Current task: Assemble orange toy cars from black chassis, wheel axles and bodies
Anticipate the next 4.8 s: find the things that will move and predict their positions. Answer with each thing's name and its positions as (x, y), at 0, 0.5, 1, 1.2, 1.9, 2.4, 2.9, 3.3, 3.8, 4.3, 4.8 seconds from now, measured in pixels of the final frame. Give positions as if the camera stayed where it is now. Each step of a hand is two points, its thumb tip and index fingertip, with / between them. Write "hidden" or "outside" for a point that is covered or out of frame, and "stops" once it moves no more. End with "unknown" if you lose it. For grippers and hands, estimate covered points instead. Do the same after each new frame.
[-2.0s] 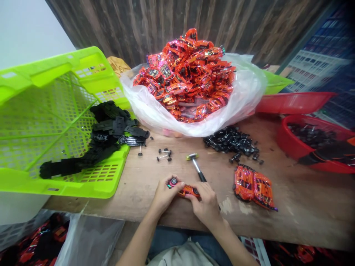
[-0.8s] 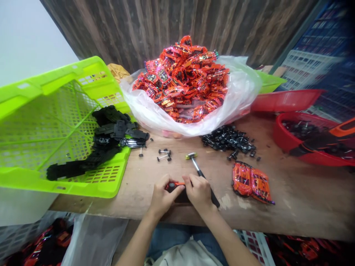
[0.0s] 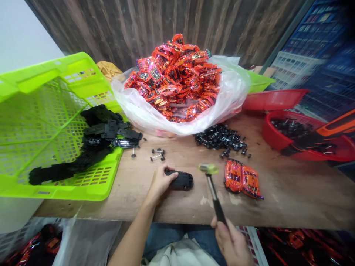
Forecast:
small hammer with black handle: (215, 198) (214, 186) (199, 181) stops
orange toy car: (180, 180) (179, 172) (195, 178) (186, 180) (175, 186) (247, 177) (244, 172) stops
black car chassis: hidden hidden hidden hidden hidden hidden hidden (125, 130) (172, 155) (183, 175) (181, 181)
wheel axle with gearbox: hidden hidden hidden hidden hidden hidden hidden hidden (199, 164) (193, 162) (186, 164)
left hand: (176, 174)/(173, 171) (175, 174)/(173, 160) (185, 184)/(199, 175) (177, 185)/(183, 170) (168, 189)/(171, 184) (160, 163)/(162, 150) (128, 139)/(127, 130) (128, 134)/(127, 134) (170, 158)/(168, 154) (188, 169)/(185, 165) (185, 174)/(187, 174)
right hand: (219, 221)/(214, 225) (215, 201)/(211, 203) (200, 182)/(196, 173) (195, 181)/(192, 172) (187, 189)/(183, 185) (248, 183)/(250, 175) (215, 175)/(212, 168) (199, 144)/(198, 140) (202, 162)/(200, 158) (193, 166)/(195, 160) (189, 170)/(189, 163)

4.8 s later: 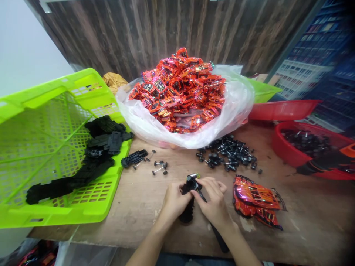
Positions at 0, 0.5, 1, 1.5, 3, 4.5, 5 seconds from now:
black car chassis: (187, 201) (184, 202) (160, 205) (152, 200) (174, 185) (196, 193) hidden
orange car body: hidden hidden hidden hidden hidden (208, 194) (199, 200)
wheel axle with gearbox: (192, 183) (188, 183) (166, 186) (153, 183) (166, 176) (193, 182) hidden
thin wheel axle: (160, 163) (160, 163) (160, 163) (160, 163) (181, 190) hidden hidden
left hand: (191, 194)/(193, 193) (191, 193)/(189, 197) (171, 196)/(166, 201) (157, 192)/(156, 187) (174, 177)/(171, 176) (199, 192)/(192, 182) (203, 201)/(195, 188)
right hand: (195, 190)/(196, 182) (194, 188)/(191, 183) (171, 192)/(163, 181) (164, 182)/(161, 174) (194, 124)/(191, 122) (204, 201)/(214, 185) (200, 208)/(206, 188)

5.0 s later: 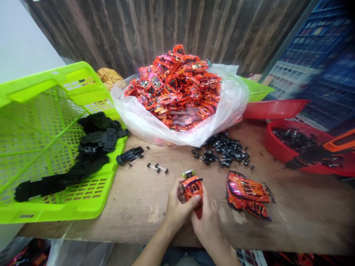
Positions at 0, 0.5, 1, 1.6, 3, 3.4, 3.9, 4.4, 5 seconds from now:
small hammer with black handle: (189, 174) (189, 174) (189, 174) (189, 174) (215, 197) (212, 223) (210, 199) stops
black car chassis: hidden hidden hidden hidden (186, 194) (185, 191) (183, 191) (182, 186) hidden
orange car body: (194, 194) (172, 200) (180, 199) (183, 202) (186, 204) (185, 201) (183, 203) (177, 187) (187, 198)
left hand: (197, 195)/(190, 182) (172, 198)/(168, 185) (176, 194)/(171, 180) (180, 194)/(178, 193) (184, 188)/(181, 185) (182, 189)/(180, 182) (183, 187)/(179, 181) (185, 187)/(176, 169) (179, 200)/(187, 190)
right hand: (194, 202)/(200, 183) (187, 194)/(181, 184) (187, 202)/(182, 193) (187, 204)/(186, 200) (209, 196)/(213, 199) (224, 237)/(218, 242) (197, 205)/(194, 193) (188, 204)/(184, 192) (193, 199)/(188, 188)

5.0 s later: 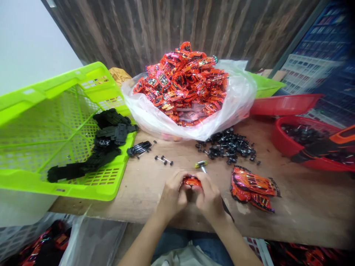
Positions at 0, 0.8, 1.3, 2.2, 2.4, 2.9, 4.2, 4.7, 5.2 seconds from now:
orange car body: (191, 183) (279, 187) (285, 189) stops
black car chassis: (139, 149) (139, 142) (178, 172) (181, 188) (181, 187) (168, 192) (168, 167) (174, 171) (175, 172)
wheel axle with gearbox: hidden hidden (210, 162) (185, 174) (185, 173) (173, 177) (161, 166) (165, 166) (167, 166)
thin wheel axle: hidden (160, 159) (160, 159) (160, 159) (160, 159) (160, 159) (178, 169) (182, 176) (182, 176)
left hand: (184, 187)/(192, 178) (143, 149)/(136, 143) (182, 175)/(175, 169) (187, 182)/(186, 181) (187, 183)/(186, 180) (176, 187)/(172, 184) (169, 168)/(163, 165) (172, 169)/(168, 166) (172, 169)/(168, 166)
right hand: (197, 185)/(193, 176) (268, 180)/(264, 175) (213, 167)/(210, 167) (188, 180)/(186, 174) (190, 179)/(188, 170) (177, 183)/(170, 172) (177, 179)/(173, 181) (184, 121)/(186, 120) (190, 113)/(197, 109)

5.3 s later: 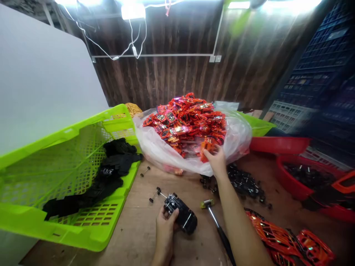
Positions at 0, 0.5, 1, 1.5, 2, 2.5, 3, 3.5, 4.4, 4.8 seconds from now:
black car chassis: (181, 214) (188, 222) hidden hidden hidden hidden hidden (198, 235) (193, 221) hidden
orange car body: (209, 149) (197, 224) (201, 223) (201, 229) (199, 236) (197, 234) (196, 226) (200, 250) (195, 218) (203, 229)
left hand: (178, 207)/(172, 201) (193, 222)/(189, 208) (197, 222)/(195, 210) (197, 231)/(191, 217) (195, 229)/(194, 227) (195, 246)/(190, 224) (196, 229)/(193, 227) (195, 222)/(191, 219) (192, 223)/(192, 199) (189, 232)/(200, 218)
right hand: (203, 152)/(209, 146) (197, 233)/(198, 213) (201, 236)/(204, 212) (202, 230)/(200, 215) (204, 242)/(200, 233) (204, 225)/(200, 221) (202, 229)/(197, 229) (216, 229)/(220, 233) (223, 247)/(221, 226) (206, 233)/(201, 217)

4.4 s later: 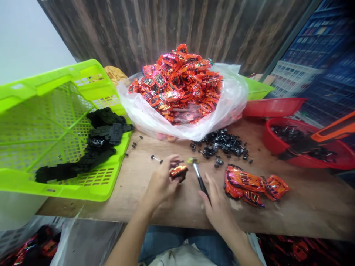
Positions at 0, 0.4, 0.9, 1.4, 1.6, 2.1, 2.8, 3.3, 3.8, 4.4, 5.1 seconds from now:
small hammer with black handle: (202, 185) (198, 179) stops
orange car body: (178, 171) (184, 178) (171, 180) (166, 181) (174, 183) (189, 180) (249, 170) (259, 165) (265, 162) stops
black car chassis: hidden hidden hidden hidden hidden hidden hidden hidden hidden (165, 177) (171, 188)
wheel axle with gearbox: hidden hidden hidden hidden hidden hidden hidden hidden (206, 152) (179, 175) (173, 172)
left hand: (179, 178)/(179, 159) (175, 184)/(185, 173) (164, 186)/(171, 175) (167, 186)/(165, 181) (174, 190)/(178, 178) (184, 186)/(191, 180) (194, 186)/(197, 171) (122, 139)/(114, 133) unknown
right hand: (204, 192)/(204, 178) (190, 184)/(186, 172) (184, 182)/(183, 170) (179, 183)/(176, 181) (182, 192)/(180, 178) (188, 186)/(188, 182) (245, 190)/(237, 179) unknown

